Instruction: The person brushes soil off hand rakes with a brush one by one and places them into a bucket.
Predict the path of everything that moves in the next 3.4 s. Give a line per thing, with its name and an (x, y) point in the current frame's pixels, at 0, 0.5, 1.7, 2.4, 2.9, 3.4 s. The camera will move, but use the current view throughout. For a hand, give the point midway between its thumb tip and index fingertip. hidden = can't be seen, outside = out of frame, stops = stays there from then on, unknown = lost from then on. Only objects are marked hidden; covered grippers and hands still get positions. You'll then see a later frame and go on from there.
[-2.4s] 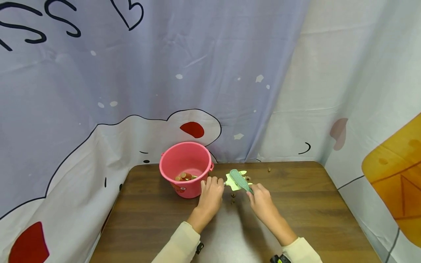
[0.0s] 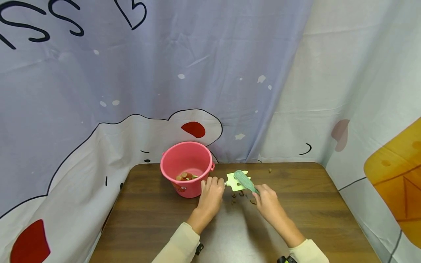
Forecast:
light green hand rake: (232, 182) (233, 182) (201, 161) (185, 160) (184, 163) (186, 167)
mint green brush: (246, 183) (258, 181) (271, 187) (272, 191) stops
left hand: (221, 186) (220, 184) (191, 171) (178, 169) (177, 163) (183, 165)
right hand: (253, 189) (263, 187) (276, 194) (277, 198) stops

